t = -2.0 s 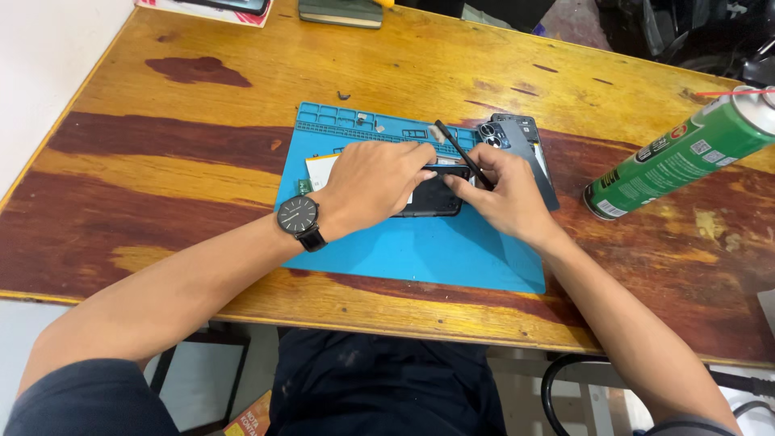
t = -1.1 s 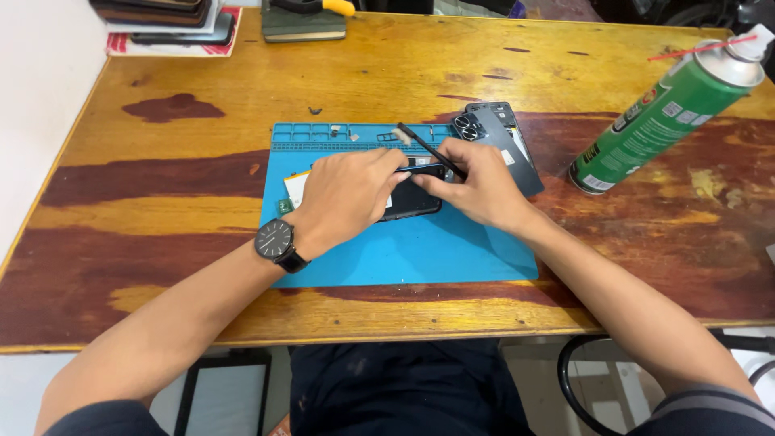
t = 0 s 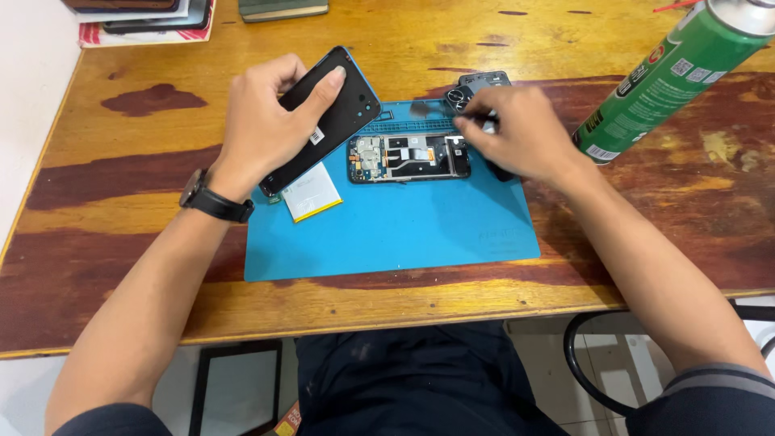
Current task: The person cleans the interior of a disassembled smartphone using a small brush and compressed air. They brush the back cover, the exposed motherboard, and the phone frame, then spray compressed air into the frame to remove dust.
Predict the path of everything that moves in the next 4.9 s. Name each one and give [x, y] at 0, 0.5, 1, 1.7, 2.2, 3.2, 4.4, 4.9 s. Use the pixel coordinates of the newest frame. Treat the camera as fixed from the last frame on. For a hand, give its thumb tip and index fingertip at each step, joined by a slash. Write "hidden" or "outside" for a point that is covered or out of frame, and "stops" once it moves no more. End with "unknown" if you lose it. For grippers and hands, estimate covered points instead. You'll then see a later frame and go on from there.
black phone back cover with white label: [320, 126] [339, 137] [367, 177] [386, 185] [388, 182] stops
black toothbrush: [463, 115] [448, 136] [431, 143] [433, 131] stops
left hand: [339, 78]/[309, 108] [341, 100]/[332, 109] [392, 151]/[361, 150] [397, 152]/[388, 148] [398, 150]/[393, 142] [397, 151]/[395, 145] [396, 150]/[395, 146] [397, 149]/[388, 146]
right hand: [460, 122]/[465, 117] [444, 144]/[449, 134] [421, 155]/[424, 155] [421, 158]/[421, 163] [420, 157]/[422, 163] [418, 160]/[426, 169] [427, 160]/[422, 160] [430, 156]/[427, 158]

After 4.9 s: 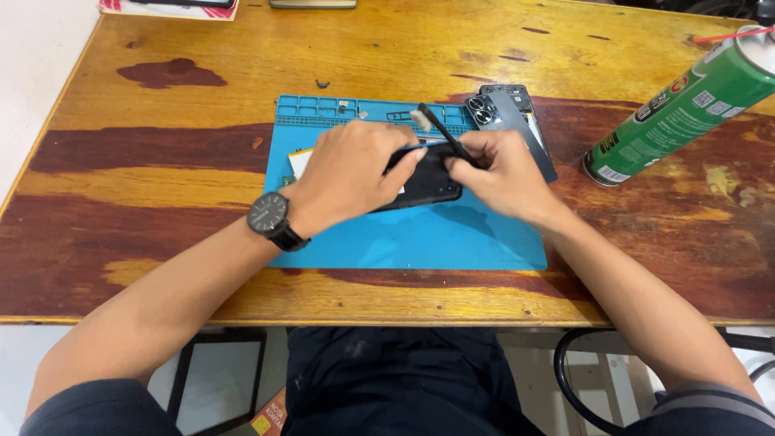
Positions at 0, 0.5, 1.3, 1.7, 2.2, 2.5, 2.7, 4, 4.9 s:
black phone back cover with white label: [407, 182] [361, 156] [383, 153] [403, 183] [398, 219] [396, 219] [397, 219] [385, 217] [365, 208]
black toothbrush: [452, 137] [459, 141] [484, 175] [484, 175] [484, 175] [484, 175] [484, 175] [484, 175] [452, 168]
green spray can with red straw: [678, 113] [678, 113] [678, 113] [669, 102] [594, 122] [601, 128] [597, 131] [704, 102] [698, 119]
left hand: [421, 154]/[410, 150] [391, 130]/[358, 134] [382, 122]/[392, 109] [407, 149]/[425, 128] [411, 185]/[434, 160] [409, 189]/[429, 167] [408, 189]/[426, 168] [406, 188]/[415, 176] [392, 183]/[381, 180]
right hand: [448, 164]/[443, 166] [460, 155]/[469, 144] outside/[746, 46] [743, 29]/[679, 48] [545, 99]/[565, 91] [535, 110]/[553, 101] [531, 114]/[549, 103] outside [463, 172]/[469, 159]

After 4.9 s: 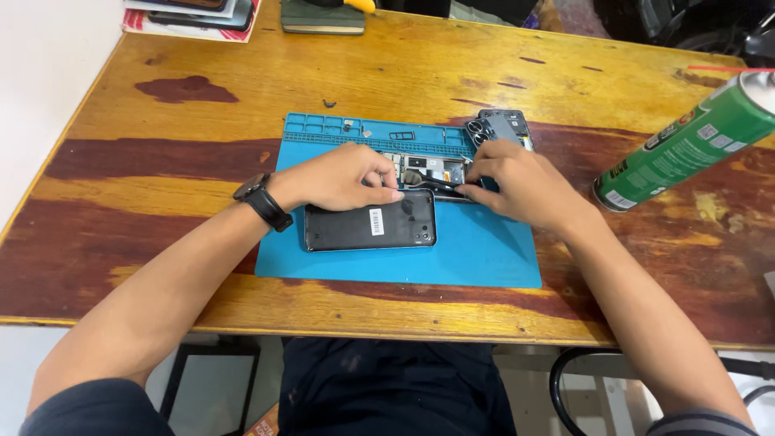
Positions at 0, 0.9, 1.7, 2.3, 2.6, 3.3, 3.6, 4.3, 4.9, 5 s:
black toothbrush: [455, 187] [454, 197] [473, 199] [469, 192] [462, 196] [488, 198] [489, 195] [472, 205] [481, 198] [469, 196]
opened phone frame with exposed motherboard: [419, 173] [437, 186] [450, 185] stops
right hand: [464, 193]/[471, 181] [482, 211]/[449, 198] [490, 209]/[454, 206] [493, 202]/[452, 196] [485, 213]/[448, 203] [502, 204]/[462, 199] [498, 206]/[460, 199] [481, 217]/[449, 208] [496, 203]/[460, 199] [486, 207]/[447, 199]

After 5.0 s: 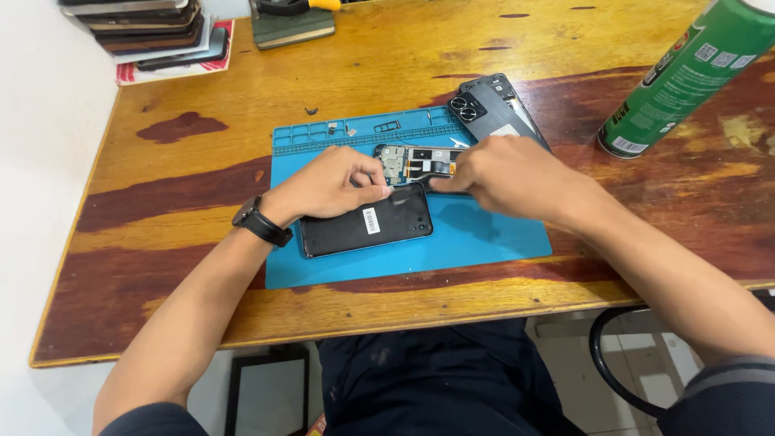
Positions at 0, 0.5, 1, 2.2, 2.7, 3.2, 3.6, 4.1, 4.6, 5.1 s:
black phone back cover with white label: [366, 222] [364, 223] [383, 201] [403, 205] [414, 203] [377, 182] [382, 181] [382, 185] [380, 186] [379, 178]
black toothbrush: [440, 182] [443, 179] [468, 109] [442, 138] [443, 95] [457, 143] [449, 168] [439, 177] [464, 147] [446, 130]
left hand: [388, 194]/[381, 196] [386, 197]/[378, 198] [393, 169]/[386, 165] [401, 175]/[398, 165] [397, 152]/[451, 181] [371, 144]/[410, 176] [381, 145]/[414, 174] [384, 149]/[413, 177] [382, 149]/[408, 165] [374, 136]/[415, 172]
right hand: [476, 183]/[434, 183] [481, 182]/[438, 180] [447, 154]/[444, 135] [441, 171]/[427, 173] [460, 119]/[445, 129] [460, 141]/[483, 156] [449, 178]/[463, 169] [439, 186]/[455, 169] [458, 163]/[480, 142] [439, 143]/[469, 129]

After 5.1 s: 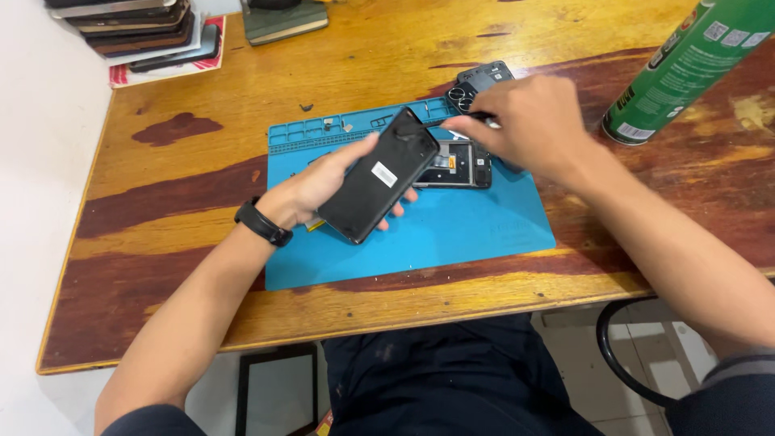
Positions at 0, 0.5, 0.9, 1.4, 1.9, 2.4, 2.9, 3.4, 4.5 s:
black toothbrush: [448, 122] [447, 135] [441, 152] [435, 164] [450, 126] [442, 134] [438, 143] [435, 162] [431, 166]
left hand: [373, 132]/[418, 167] [370, 132]/[416, 167] [370, 133]/[412, 163] [371, 134]/[414, 172] [371, 134]/[417, 176] [371, 132]/[416, 177] [369, 134]/[415, 175] [368, 137]/[413, 167] [379, 172]/[411, 150]
right hand: [442, 137]/[472, 120] [440, 151]/[469, 138] [443, 151]/[472, 139] [436, 168]/[462, 150] [447, 151]/[477, 153] [444, 151]/[479, 156] [439, 148]/[466, 146] [436, 156]/[468, 159] [432, 157]/[469, 165]

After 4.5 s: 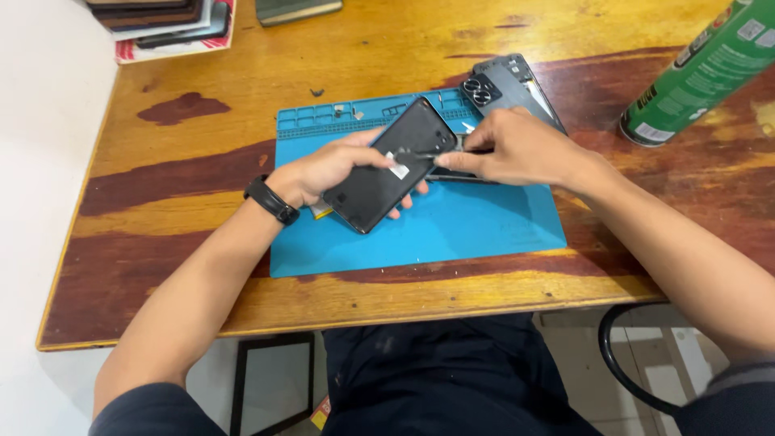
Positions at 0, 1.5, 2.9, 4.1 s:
black phone back cover with white label: [391, 166] [389, 143] [365, 190] [391, 208]
black toothbrush: [444, 154] [471, 111] [477, 92] [438, 176]
left hand: [391, 157]/[424, 136] [379, 118]/[412, 115] [390, 160]/[391, 164] [382, 248]/[378, 184]
right hand: [446, 145]/[483, 155] [460, 160]/[499, 147] [478, 112]/[494, 90] [443, 182]/[466, 170]

